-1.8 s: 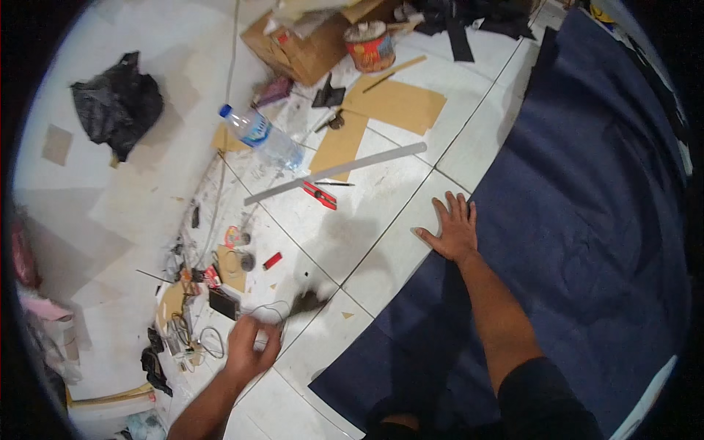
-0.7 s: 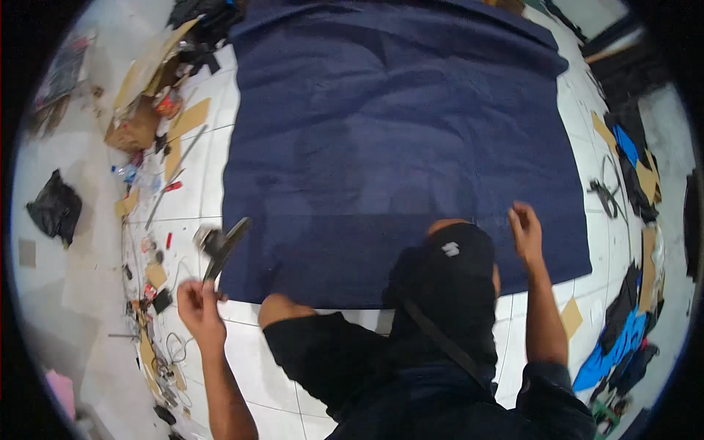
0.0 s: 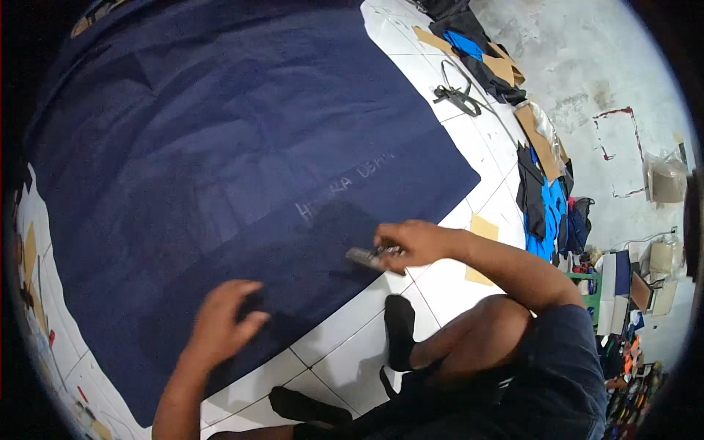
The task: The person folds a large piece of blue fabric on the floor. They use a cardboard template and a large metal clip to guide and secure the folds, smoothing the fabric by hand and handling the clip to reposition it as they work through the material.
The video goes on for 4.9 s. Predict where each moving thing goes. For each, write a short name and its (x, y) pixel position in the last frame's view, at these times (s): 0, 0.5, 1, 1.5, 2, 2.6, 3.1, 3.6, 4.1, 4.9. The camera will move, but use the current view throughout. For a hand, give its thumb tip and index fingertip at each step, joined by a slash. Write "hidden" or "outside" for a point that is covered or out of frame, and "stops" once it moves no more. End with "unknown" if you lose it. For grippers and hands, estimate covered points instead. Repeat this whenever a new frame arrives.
large metal clip: (377, 258) (391, 253) (391, 253) (423, 254) (399, 246) (403, 247) (403, 247) (403, 247) hidden hidden
rectangular cardboard template: (482, 236) (482, 236) (482, 236) (482, 236) (482, 236) (481, 247) (495, 274) (429, 121) (106, 418) (125, 432)
left hand: (260, 315)/(254, 284) (188, 391)/(170, 396) (193, 387)/(171, 395) (195, 388)/(174, 396) (193, 390)/(172, 397) (178, 383)/(157, 385) (184, 381)/(170, 379) (160, 418)/(153, 422) (166, 414)/(160, 416) (170, 423)/(163, 425)
right hand: (385, 261)/(381, 241) (397, 249)/(398, 240) (392, 247)/(393, 240) (427, 255)/(421, 263) (407, 249)/(400, 259) (475, 257)/(489, 257) (403, 335)/(394, 308) (470, 129)/(459, 113) (142, 364)/(137, 351) (165, 392)/(142, 376)

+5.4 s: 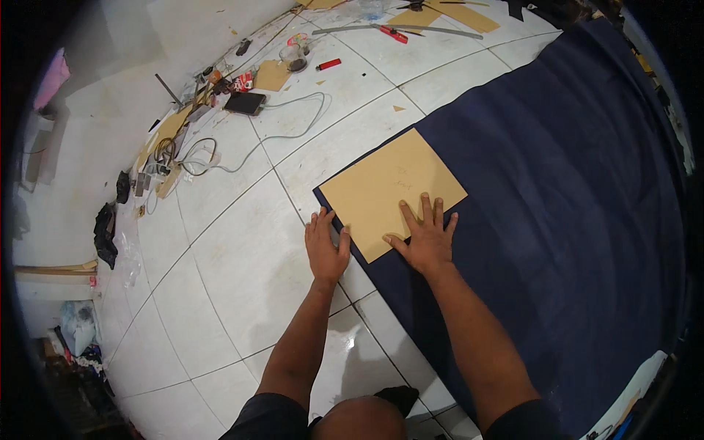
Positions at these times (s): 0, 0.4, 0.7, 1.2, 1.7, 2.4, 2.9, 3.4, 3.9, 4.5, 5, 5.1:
rectangular cardboard template: (393, 192) (408, 211) (419, 226) (438, 250) (442, 260) (447, 273) (454, 276) (470, 310) (483, 338) (483, 337) (510, 346) (521, 362)
left hand: (343, 228)/(332, 212) (372, 272)/(365, 257) (371, 275)/(367, 264) (366, 274)/(365, 263) (365, 270)/(364, 258) (395, 335)/(402, 321) (395, 340)/(406, 328) (396, 337)/(404, 326) (393, 336)/(402, 325) (421, 404)/(441, 390) (418, 397)/(437, 383) (420, 396)/(440, 383)

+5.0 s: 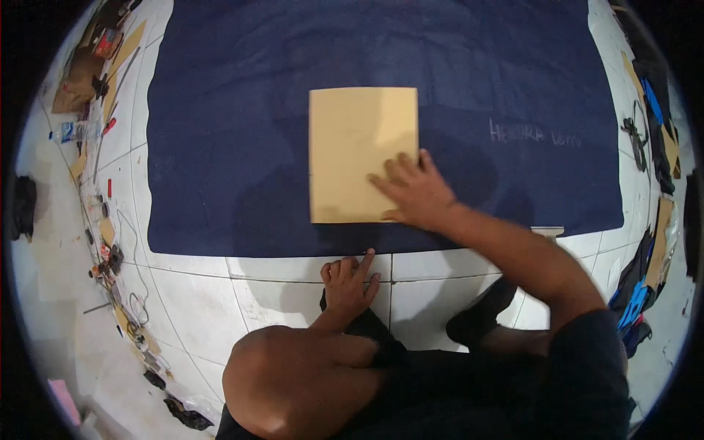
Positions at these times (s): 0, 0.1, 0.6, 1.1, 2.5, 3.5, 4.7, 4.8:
rectangular cardboard template: (363, 154) (408, 149) (421, 169) (415, 180) (461, 165) (490, 179) (542, 173) (543, 172)
left hand: (376, 275)/(371, 248) (378, 272)/(375, 246) (371, 282)/(372, 252) (368, 276)/(370, 247) (445, 280)/(450, 242) (440, 269)/(443, 239) (519, 219)/(531, 199) (520, 219)/(532, 200)
right hand: (387, 213)/(375, 173) (439, 205)/(422, 167) (440, 228)/(435, 196) (429, 235)/(429, 203) (473, 211)/(477, 177) (527, 243)/(535, 233) (502, 254)/(517, 239) (501, 254)/(517, 239)

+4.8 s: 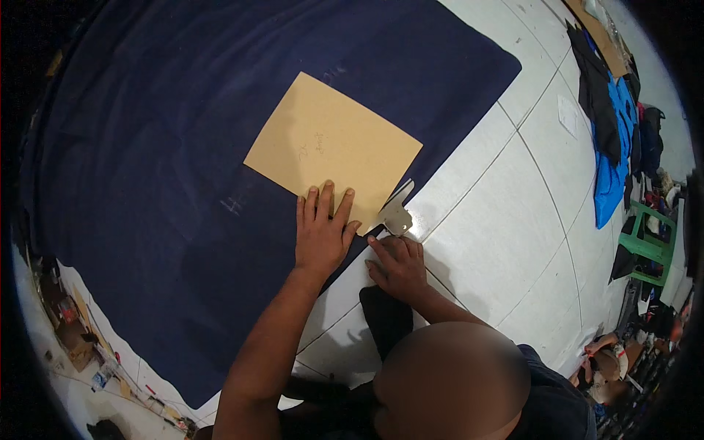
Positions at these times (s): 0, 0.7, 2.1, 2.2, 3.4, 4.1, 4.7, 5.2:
rectangular cardboard template: (332, 151) (351, 148) (430, 75) (434, 76) (446, 73) (449, 67) (452, 64) (454, 60)
left hand: (354, 220)/(348, 189) (363, 221)/(360, 188) (420, 144)/(419, 115) (422, 146)/(421, 116) (421, 151)/(423, 122) stops
right hand: (373, 261)/(372, 237) (373, 262)/(373, 238) (428, 190)/(434, 166) (429, 190)/(434, 167) (428, 191)/(433, 168) (427, 192)/(433, 168) (426, 191)/(433, 168) (432, 187)/(439, 166)

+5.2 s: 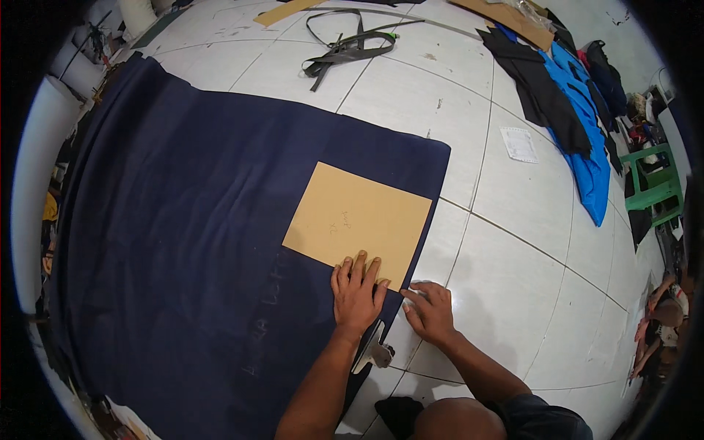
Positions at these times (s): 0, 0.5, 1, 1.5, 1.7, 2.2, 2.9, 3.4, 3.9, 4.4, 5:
rectangular cardboard template: (359, 224) (351, 230) (340, 249) (502, 300) (480, 340) stops
large navy blue fabric: (204, 258) (204, 258) (204, 258) (204, 258) (204, 258) (221, 319) (241, 341) (237, 379) (242, 386) (217, 354) (197, 348)
left hand: (384, 279)/(376, 257) (373, 278)/(366, 254) (315, 303)/(313, 288) outside outside outside outside outside outside outside outside
right hand: (407, 305)/(406, 287) (410, 286)/(414, 261) (395, 269)/(395, 239) (486, 283)/(502, 267) (414, 277)/(424, 268) (421, 241)/(421, 240) (473, 242)/(471, 242) outside outside (349, 146)/(352, 151) (315, 334)/(299, 306)

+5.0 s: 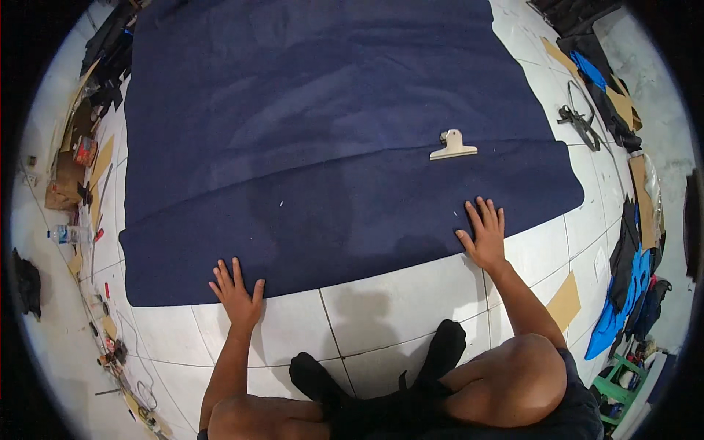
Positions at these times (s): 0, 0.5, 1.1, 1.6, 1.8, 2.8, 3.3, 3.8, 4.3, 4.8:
large navy blue fabric: (330, 137) (330, 137) (318, 125) (285, 171) (278, 176) (293, 181) (299, 184) (323, 168) (353, 138) (353, 138)
left hand: (259, 277)/(233, 257) (228, 265)/(210, 255) (214, 303)/(218, 298) (184, 340)/(187, 340) (176, 344)/(171, 346) (174, 343)/(177, 344) (178, 352)/(180, 354) (195, 356)/(199, 350) (233, 272)/(220, 242) (359, 253)/(343, 218)
right hand: (458, 228)/(470, 201) (479, 204)/(495, 186) (528, 228)/(520, 224) (535, 206)/(543, 189) (477, 198)/(471, 170) (465, 176)/(462, 172) (461, 189)/(455, 181) (439, 198)/(434, 180) (447, 292)/(458, 263) (432, 292)/(446, 261)

